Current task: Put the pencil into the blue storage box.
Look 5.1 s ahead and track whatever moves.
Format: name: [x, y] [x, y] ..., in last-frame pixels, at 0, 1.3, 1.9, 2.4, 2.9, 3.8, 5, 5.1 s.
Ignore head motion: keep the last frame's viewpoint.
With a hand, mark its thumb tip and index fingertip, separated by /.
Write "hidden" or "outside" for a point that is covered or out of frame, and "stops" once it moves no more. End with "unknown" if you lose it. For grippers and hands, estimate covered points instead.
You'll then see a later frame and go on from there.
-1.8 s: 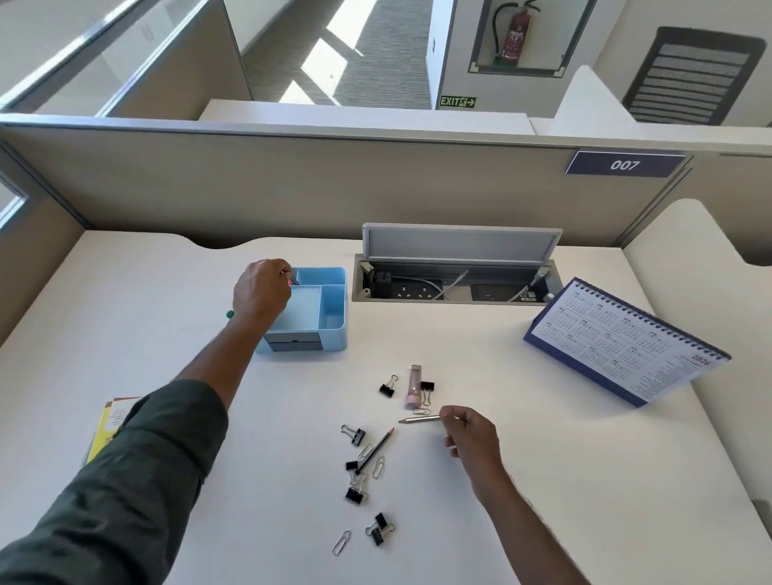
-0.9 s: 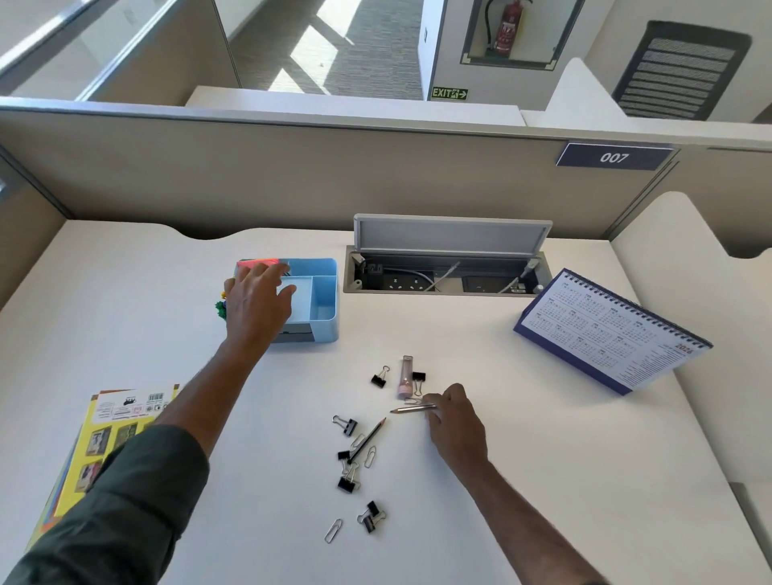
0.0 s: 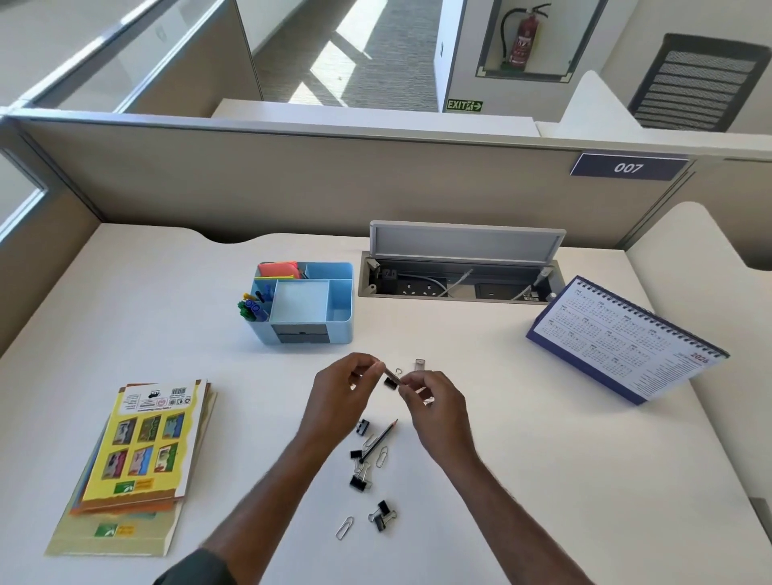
black pencil: [379, 441] [379, 441] [377, 444] [385, 448] [386, 417] [357, 324] hidden hidden
left hand: [379, 367]/[380, 372] [292, 269]/[294, 270] [298, 285]/[293, 278] [298, 279]/[294, 275] [319, 292]/[311, 275] [364, 335]/[366, 321] [304, 274]/[303, 272] [306, 276]/[303, 274]
right hand: [404, 390]/[402, 385] [415, 456]/[410, 443] [401, 446]/[389, 437] [408, 443]/[396, 437] [405, 413]/[397, 409] [401, 366]/[403, 347] [411, 399]/[428, 403] [411, 397]/[427, 402]

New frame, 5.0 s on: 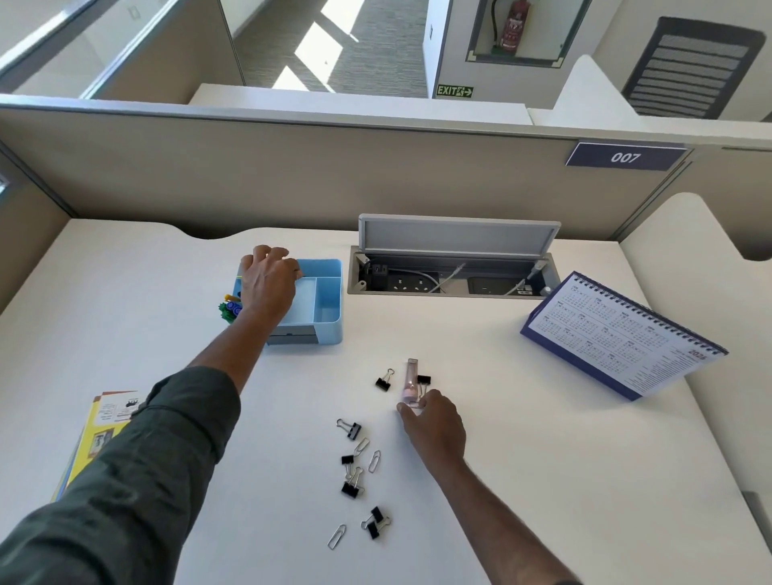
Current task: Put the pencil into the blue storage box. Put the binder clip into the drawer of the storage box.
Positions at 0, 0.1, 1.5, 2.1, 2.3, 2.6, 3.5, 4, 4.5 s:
small pink tube: [411, 381] [411, 381] [391, 365] [319, 306] [315, 292] [327, 305] [327, 313] stops
left hand: [290, 273]/[290, 270] [292, 274]/[290, 272] [373, 384]/[379, 344] [328, 319]/[319, 294] [318, 300]/[315, 281] [323, 308]/[322, 293] [329, 315]/[319, 299] [335, 314]/[323, 295] [295, 312]/[297, 322]
right hand: [405, 402]/[422, 405] [404, 400]/[421, 404] [384, 367]/[398, 365] [368, 385]/[388, 367] [383, 435]/[398, 419] [406, 456]/[432, 421] [417, 464]/[450, 431] [417, 464]/[450, 430] [414, 456]/[440, 425]

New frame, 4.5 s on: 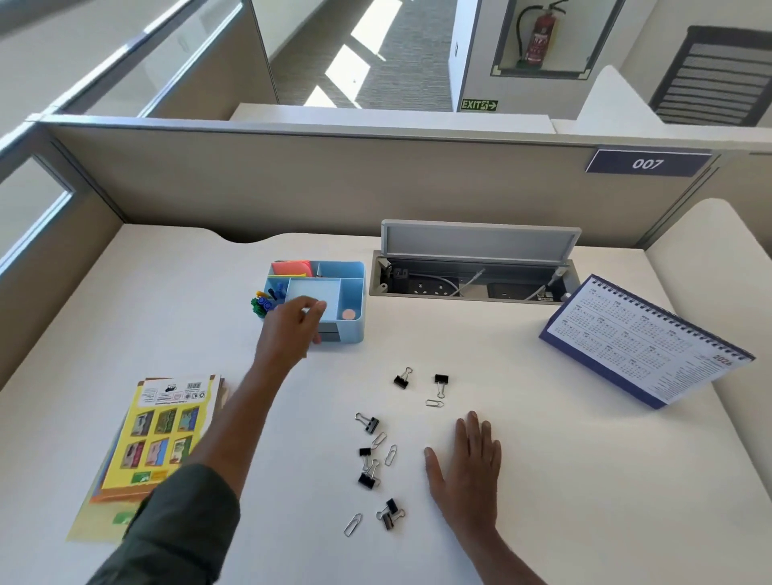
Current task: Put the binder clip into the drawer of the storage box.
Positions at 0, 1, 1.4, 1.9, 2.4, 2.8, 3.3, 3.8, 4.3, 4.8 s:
clear plastic storage box drawer: [327, 334] [310, 330] [310, 337] [305, 345] stops
black binder clip: [442, 381] [442, 381] [442, 381] [442, 381] [448, 387] [453, 391] [459, 397] [430, 406] [393, 394] [322, 342]
left hand: [320, 306]/[322, 316] [316, 330]/[325, 328] [315, 340]/[321, 352] [313, 356]/[319, 364] [310, 368]/[318, 372] [345, 391]/[345, 386] [381, 431]/[368, 392] [402, 409]/[397, 411] [377, 392]/[376, 400] [305, 339]/[306, 347]
right hand: [430, 449]/[457, 421] [358, 367]/[341, 324] [361, 366]/[341, 322] [363, 370]/[339, 327] [426, 388]/[408, 362] [461, 399]/[440, 386] [474, 413]/[458, 399] [425, 417]/[429, 400] [394, 410]/[402, 381] [445, 438]/[474, 410]

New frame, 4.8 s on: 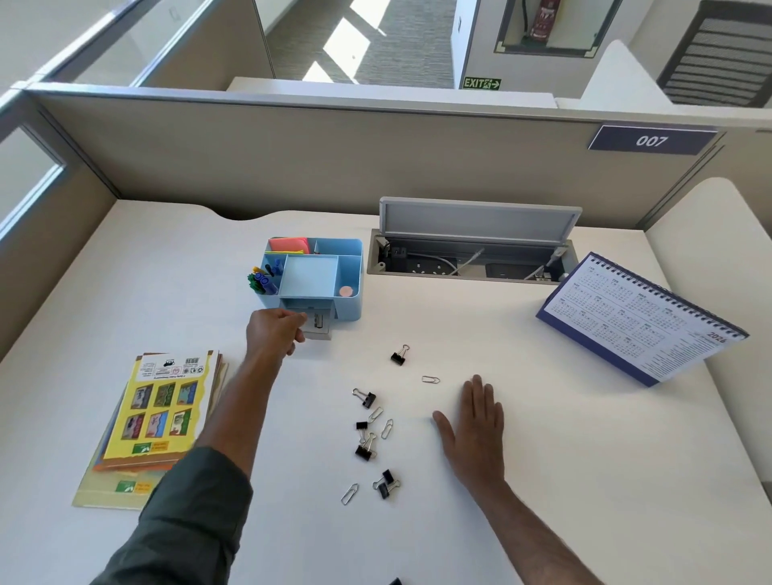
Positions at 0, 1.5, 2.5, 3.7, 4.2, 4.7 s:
black binder clip: [398, 357] [396, 358] [368, 364] [304, 321] stops
left hand: [301, 316]/[302, 324] [331, 366]/[338, 373] [362, 367]/[363, 378] [299, 317]/[284, 309] [298, 316]/[291, 318] [315, 335]/[314, 342]
right hand: [439, 414]/[469, 388] [399, 388]/[406, 377] [372, 369]/[378, 372] [445, 423]/[475, 396] [446, 422]/[475, 395] [363, 411]/[376, 396]

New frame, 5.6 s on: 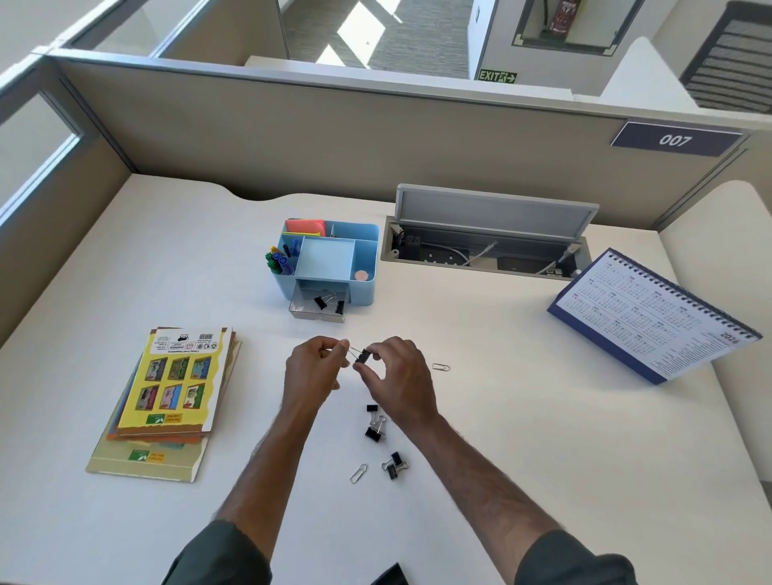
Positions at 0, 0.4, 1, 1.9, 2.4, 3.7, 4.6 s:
black binder clip: [363, 356] [327, 315] [323, 309] [330, 311] [330, 311] hidden hidden
black binder clip: [374, 433] [374, 433] [374, 433] [372, 429] [375, 367] [328, 305] hidden
left hand: [342, 341]/[342, 351] [307, 299]/[312, 311] [300, 306]/[309, 314] [307, 286]/[315, 313] [361, 342]/[367, 357] [313, 299]/[317, 302] [324, 315]/[322, 308]
right hand: [358, 366]/[369, 354] [361, 378]/[375, 360] [363, 448]/[380, 425] [375, 441]/[378, 437] [378, 374]/[380, 364] [374, 426]/[379, 412] [371, 409]/[376, 412]

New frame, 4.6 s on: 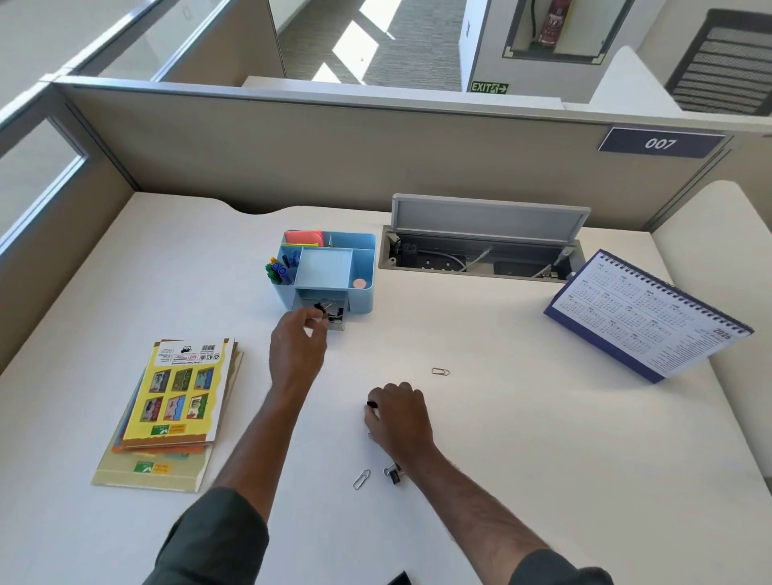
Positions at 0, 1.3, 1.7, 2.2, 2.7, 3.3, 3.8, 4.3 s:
small black binder clip: [373, 405] [324, 307] [331, 314] [329, 314] hidden hidden hidden hidden
black binder clip: [399, 464] [399, 464] [399, 464] [399, 465] [392, 465] [392, 465] [384, 406] [378, 380]
left hand: [323, 323]/[322, 316] [308, 304]/[316, 314] [318, 308]/[320, 316] [310, 305]/[314, 316] [310, 305]/[312, 308] [318, 316]/[319, 317] [354, 358]/[355, 364] [362, 363]/[360, 373]
right hand: [373, 415]/[377, 418] [396, 394]/[396, 405] [384, 460]/[395, 450] [419, 474]/[396, 456] [419, 474]/[400, 464] [386, 491]/[400, 482] [384, 413]/[391, 409] [379, 390]/[387, 381]

